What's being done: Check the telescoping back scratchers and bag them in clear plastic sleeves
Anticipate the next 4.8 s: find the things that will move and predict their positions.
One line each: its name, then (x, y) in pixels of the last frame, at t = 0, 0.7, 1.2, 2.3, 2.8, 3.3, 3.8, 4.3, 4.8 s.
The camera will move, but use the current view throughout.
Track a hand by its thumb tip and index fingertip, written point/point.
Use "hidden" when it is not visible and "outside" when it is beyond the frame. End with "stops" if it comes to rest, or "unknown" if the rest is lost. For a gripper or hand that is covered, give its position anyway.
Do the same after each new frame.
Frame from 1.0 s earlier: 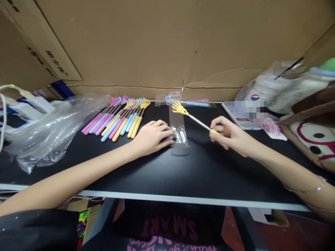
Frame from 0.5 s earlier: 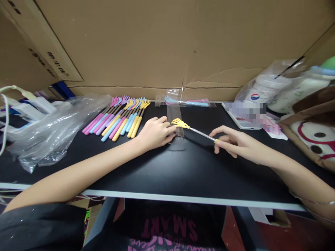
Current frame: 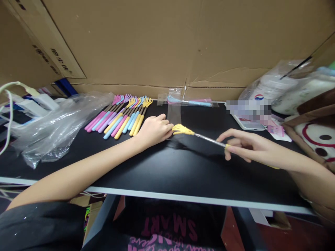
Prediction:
yellow back scratcher: (218, 143) (217, 150) hidden (199, 126) (190, 128) (196, 126) (196, 124) (195, 124) (191, 124)
clear plastic sleeve: (175, 115) (171, 116) (163, 115) (148, 114) (159, 122) (161, 120) (165, 120) (168, 124) (170, 124)
left hand: (173, 130)/(166, 131) (174, 125)/(167, 128) (171, 123)/(164, 127) (169, 123)/(176, 117) (170, 131)/(182, 117) (162, 125)/(166, 114) (158, 124)/(163, 111) (162, 126)/(168, 117) (164, 128)/(169, 117)
right hand: (225, 150)/(216, 145) (225, 159)/(216, 151) unknown

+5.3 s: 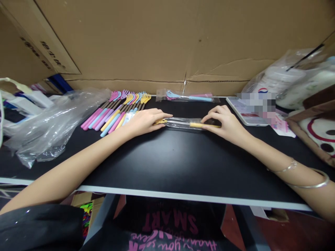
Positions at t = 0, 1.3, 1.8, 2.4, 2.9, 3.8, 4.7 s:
yellow back scratcher: (185, 123) (178, 123) (180, 122) (179, 124) (178, 123) (180, 113) (184, 118)
clear plastic sleeve: (171, 123) (172, 123) (175, 122) (176, 121) (178, 122) (181, 111) (185, 117)
left hand: (164, 124)/(170, 116) (159, 126)/(162, 118) (162, 126)/(168, 117) (163, 120)/(168, 118) (169, 125)/(178, 121) (181, 127)/(180, 130) (185, 158)/(184, 139)
right hand: (202, 126)/(201, 123) (204, 127)/(205, 124) (212, 117)/(210, 114) (207, 127)/(204, 121) (203, 127)/(203, 121) (195, 149)/(192, 150) (191, 140)/(192, 140)

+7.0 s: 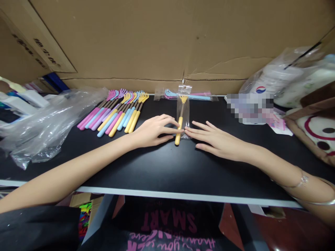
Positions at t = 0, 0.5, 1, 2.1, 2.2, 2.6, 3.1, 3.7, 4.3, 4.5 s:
yellow back scratcher: (181, 116) (181, 116) (182, 118) (182, 108) (182, 109) (184, 114) (187, 113) (187, 116) (199, 88) (194, 84)
clear plastic sleeve: (183, 113) (183, 113) (183, 114) (174, 111) (175, 113) (176, 118) (178, 116) (177, 118) (189, 89) (185, 86)
left hand: (174, 137)/(184, 132) (175, 136)/(182, 130) (180, 141)/(182, 130) (171, 112)/(168, 112) (172, 112)/(169, 113) (174, 118)/(172, 120) (157, 117)/(157, 117) (157, 115)/(158, 115) (156, 82)/(155, 75) (156, 79)/(154, 73)
right hand: (196, 145)/(182, 133) (191, 144)/(181, 133) (190, 136)/(188, 135) (207, 112)/(205, 113) (209, 111)/(207, 115) (210, 109)/(209, 122) (212, 106)/(212, 114) (208, 113)/(211, 113) (220, 85)/(226, 86) (214, 83)/(219, 82)

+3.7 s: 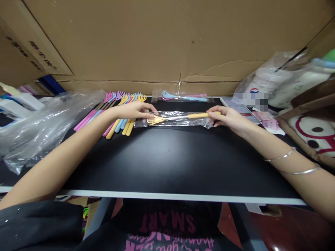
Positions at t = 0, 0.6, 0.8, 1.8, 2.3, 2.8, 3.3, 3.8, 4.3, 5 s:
yellow back scratcher: (184, 117) (196, 90) (191, 86) (187, 94) stops
clear plastic sleeve: (175, 119) (186, 91) (182, 88) (180, 94) stops
clear plastic sleeve: hidden hidden hidden hidden hidden hidden hidden (155, 76) (186, 123) (192, 124)
left hand: (155, 117)/(156, 116) (153, 85)/(152, 77) (154, 81)/(152, 76) (153, 86)/(155, 85) (128, 89)/(128, 89) (47, 120)/(50, 109) (22, 115)/(22, 112) (122, 116)/(136, 102) (164, 151)/(173, 146) (173, 149)/(184, 148)
right hand: (204, 114)/(207, 115) (216, 87)/(221, 88) (209, 85)/(214, 84) (213, 84)/(212, 85) (187, 138)/(188, 139) (213, 172)/(203, 154) (213, 171)/(203, 156) (213, 169)/(202, 156) (215, 171)/(203, 155) (199, 142)/(193, 141)

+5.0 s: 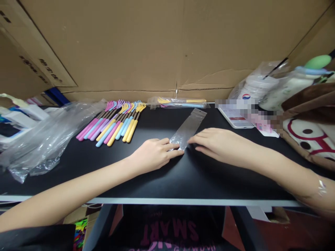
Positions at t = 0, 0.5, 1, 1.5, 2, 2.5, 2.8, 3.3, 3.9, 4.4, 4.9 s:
clear plastic sleeve: (188, 129) (184, 128) (184, 145) (183, 136) (184, 134) (184, 134) (184, 134) (184, 134) (182, 132) stops
yellow back scratcher: (136, 121) (136, 121) (136, 121) (136, 121) (136, 121) (136, 121) (138, 122) (138, 122) (142, 113) (181, 135) (211, 115)
left hand: (171, 154)/(182, 152) (173, 154)/(180, 153) (180, 171)/(188, 154) (162, 134)/(164, 124) (157, 133)/(159, 122) (137, 121)/(130, 119) (141, 123)/(133, 123) (140, 123)/(133, 125) (143, 113)/(138, 121) (183, 140)/(174, 144) (182, 138)/(189, 128)
right hand: (196, 146)/(191, 146) (187, 138)/(183, 138) (183, 148)/(180, 141) (186, 145)/(181, 139) (188, 142)/(183, 136) (188, 141)/(185, 135) (188, 141)/(185, 135) (187, 140)/(184, 135) (188, 141)/(181, 134) (185, 136)/(178, 133) (208, 110)/(205, 113)

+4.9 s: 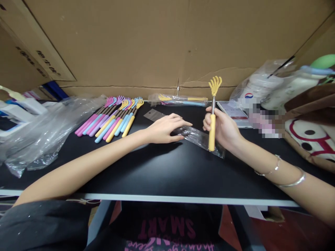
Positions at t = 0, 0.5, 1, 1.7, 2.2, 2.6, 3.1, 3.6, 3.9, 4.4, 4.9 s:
clear plastic sleeve: (182, 131) (181, 122) (155, 130) (159, 130) (160, 131) (160, 132) (158, 132) (153, 133) stops
yellow back scratcher: (213, 114) (215, 113) (212, 115) (206, 120) (203, 125) (205, 124) (204, 125) (199, 128) stops
left hand: (183, 137)/(190, 126) (179, 118)/(178, 120) (158, 139)/(160, 127) (179, 136)/(177, 127) (182, 140)/(181, 129) (181, 140)/(184, 127) (182, 139)/(186, 127) (181, 135)/(181, 127) (182, 139)/(181, 127) (182, 139)/(181, 127) (182, 137)/(179, 129)
right hand: (211, 109)/(207, 112) (212, 107)/(207, 111) (206, 114)/(203, 113) (198, 120)/(194, 121) (190, 130)/(190, 123) (191, 128)/(193, 121) (196, 122)/(192, 119) (192, 124)/(185, 122) (193, 122)/(187, 126) (190, 128)/(190, 128) (190, 129)/(185, 126)

